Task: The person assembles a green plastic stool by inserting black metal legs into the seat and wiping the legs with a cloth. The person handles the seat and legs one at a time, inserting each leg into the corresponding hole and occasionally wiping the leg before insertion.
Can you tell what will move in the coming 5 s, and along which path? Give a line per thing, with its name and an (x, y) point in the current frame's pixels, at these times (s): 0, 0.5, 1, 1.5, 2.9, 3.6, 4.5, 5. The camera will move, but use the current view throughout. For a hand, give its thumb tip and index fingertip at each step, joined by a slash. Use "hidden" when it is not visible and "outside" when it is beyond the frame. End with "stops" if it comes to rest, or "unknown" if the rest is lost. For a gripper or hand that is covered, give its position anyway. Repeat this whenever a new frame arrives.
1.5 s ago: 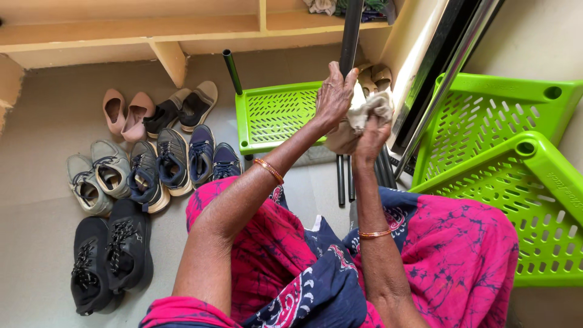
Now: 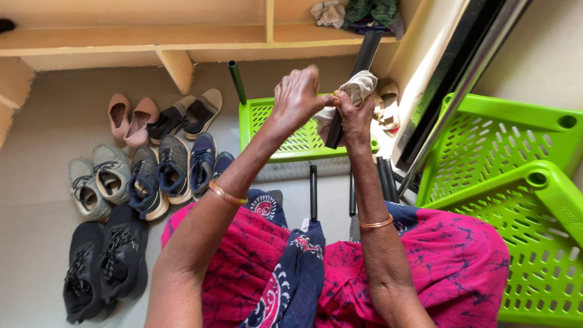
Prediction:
black tube leg: (353, 89) (326, 93) (321, 78) (320, 74) (273, 123) (262, 116) (261, 105) (259, 109)
white wiping cloth: (348, 98) (316, 124) (316, 135) (322, 140) (295, 99) (282, 108) (266, 112) (275, 117)
left hand: (342, 100)/(317, 92) (334, 38)/(335, 55) (332, 48)/(331, 67) (326, 47)/(326, 64) (264, 114)/(279, 123) (260, 108)/(260, 111) (258, 93)/(264, 101) (245, 91)/(252, 94)
right hand: (342, 93)/(351, 89) (314, 112)/(315, 102) (314, 122)/(310, 116) (315, 131)/(314, 126) (306, 111)/(306, 102) (287, 124)/(289, 120) (269, 138)/(272, 125) (283, 127)/(283, 127)

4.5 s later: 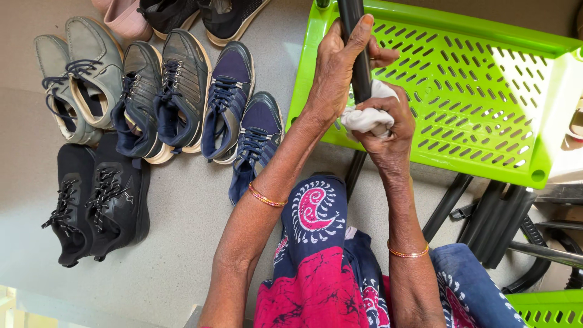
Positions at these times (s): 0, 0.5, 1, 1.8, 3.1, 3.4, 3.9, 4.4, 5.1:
green perforated plastic tray: (433, 89) (433, 89) (433, 89) (433, 88) (436, 87) (436, 84) (431, 95) (432, 96) (425, 77)
black tube leg: (358, 50) (350, 57) (340, 60) (350, 98) (311, 127) (322, 129) (324, 132) (334, 129) (323, 112)
white wiping cloth: (372, 114) (384, 114) (405, 96) (396, 124) stops
left hand: (363, 23)/(366, 33) (334, 10)/(349, 13) (344, 17)/(352, 31) (308, 131)/(304, 114) (339, 140)/(312, 108) (341, 141)/(313, 109) (320, 129)/(317, 98) (339, 83)/(342, 95) (329, 73)/(331, 86)
right hand: (350, 124)/(365, 107) (384, 110)/(381, 98) (391, 110)/(414, 77) (318, 122)/(321, 106) (307, 109)/(334, 132) (338, 108)/(342, 133) (307, 151)/(318, 130) (302, 125)/(331, 134) (297, 125)/(311, 118)

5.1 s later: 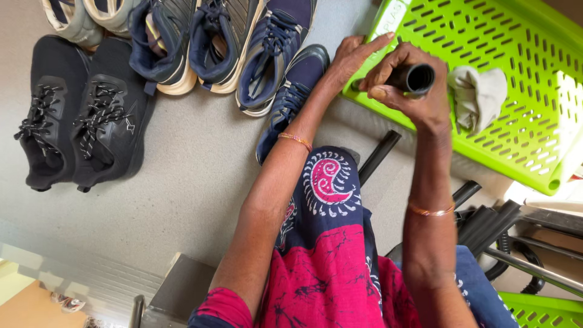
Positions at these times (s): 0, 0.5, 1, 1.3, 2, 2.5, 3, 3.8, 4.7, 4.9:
green perforated plastic tray: (483, 77) (476, 96) (487, 94) (499, 97) (509, 107) (493, 110) (482, 132) stops
black tube leg: (396, 80) (383, 85) (366, 75) (374, 60) (366, 59) (329, 74) (345, 50) stops
black tube leg: (378, 157) (378, 157) (378, 157) (378, 157) (378, 157) (378, 157) (378, 157) (355, 137) outside outside
white wiping cloth: (477, 97) (477, 97) (477, 97) (460, 96) (452, 95) (468, 116) (442, 173) (410, 204) outside outside
left hand: (386, 43)/(377, 59) (388, 43)/(374, 60) (356, 20)/(348, 27) (422, 42)/(401, 38) (398, 43)/(377, 66) (356, 75)/(347, 76) (356, 122)/(323, 118) (356, 144)/(352, 135) outside outside
right hand: (371, 87)/(383, 83) (373, 54)/(382, 86) (390, 97)/(417, 69) (415, 83)/(435, 75) (400, 79)/(422, 68) (440, 119)/(455, 102) (422, 165)/(433, 159) (412, 186)/(412, 181) outside outside

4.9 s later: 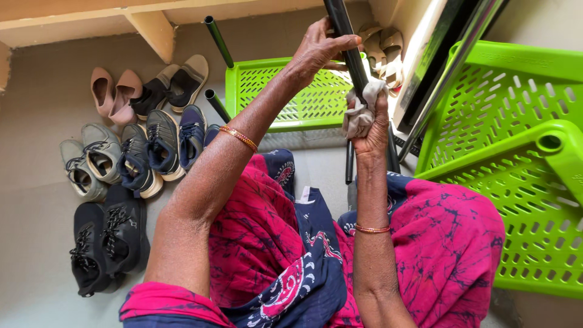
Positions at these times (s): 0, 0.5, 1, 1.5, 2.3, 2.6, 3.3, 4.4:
black tube leg: (349, 50) (358, 16) (341, 35) (335, 68) (331, 58) (330, 40) (300, 39) (300, 31)
white wiping cloth: (363, 109) (369, 97) (334, 56) (349, 25) (336, 33) (322, 51) (298, 86) (306, 111)
left hand: (354, 40)/(346, 33) (365, 31)/(362, 45) (320, 60)/(326, 64) (315, 64)/(335, 92) (329, 74)/(315, 78) (315, 58)/(309, 66) outside/(303, 2) outside/(305, 15)
right hand: (382, 93)/(370, 84) (358, 91)/(369, 89) (321, 58)/(347, 39) (343, 16)/(335, 11) (345, 8)/(337, 18) (320, 36)/(318, 32) (293, 70)/(292, 69) (304, 91)/(301, 92)

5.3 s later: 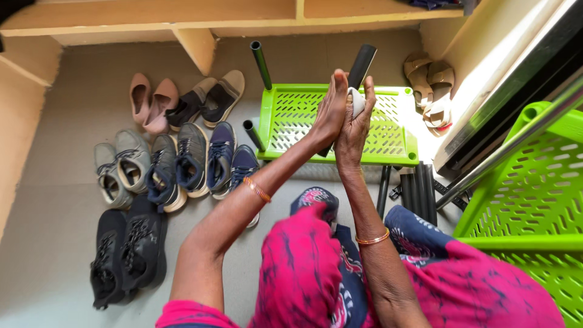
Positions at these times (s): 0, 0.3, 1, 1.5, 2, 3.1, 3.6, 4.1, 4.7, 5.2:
black tube leg: (348, 98) (342, 100) (348, 107) (347, 89) (366, 95) (341, 88) (366, 71) (433, 65) (425, 71) (425, 70)
white wiping cloth: (355, 102) (352, 78) (353, 97) (356, 145) (343, 176) (347, 145) (338, 148) stops
left hand: (339, 77)/(343, 80) (342, 99)/(342, 96) (331, 89)/(338, 88) (338, 83)/(347, 85) (363, 87)/(371, 101) (350, 67)/(344, 84) (379, 75)/(369, 79) (427, 151)/(418, 117) (417, 164)/(416, 135) (417, 171)/(419, 140)
right hand: (353, 99)/(371, 83) (353, 70)/(362, 67) (348, 92)/(357, 90) (352, 137)/(356, 129) (344, 171)/(346, 165) (336, 128)/(337, 128) (376, 94)/(385, 81) (440, 54)/(456, 44) (432, 65)/(439, 52) (419, 65)/(427, 54)

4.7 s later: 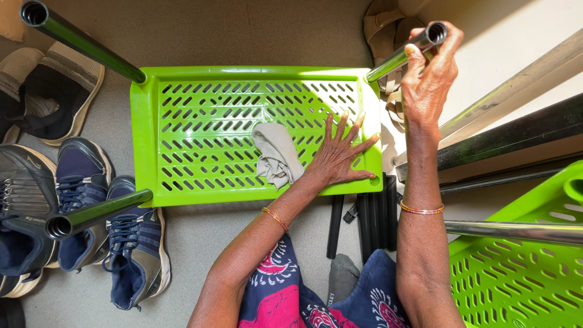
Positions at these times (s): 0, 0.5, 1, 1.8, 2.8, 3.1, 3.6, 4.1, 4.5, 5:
black tube leg: (406, 55) (407, 53) (407, 51) (404, 51) (415, 54) (410, 53) (418, 50) (414, 55) (422, 48) (414, 53)
left hand: (376, 179)/(378, 136) (374, 185)/(380, 142) (360, 202)/(382, 167) (360, 200)/(380, 165) (363, 202)/(386, 166) (365, 201)/(382, 165) (367, 202)/(386, 168) (364, 201)/(391, 165) stops
right hand: (418, 45)/(434, 27) (400, 44)/(414, 24) (411, 16)/(407, 40) (398, 24)/(399, 50) (431, 11)/(426, 39) (427, 10)/(421, 38) (418, 21)/(415, 43) (408, 40)/(411, 34) (439, 5)/(434, 33) (416, 32)/(420, 34)

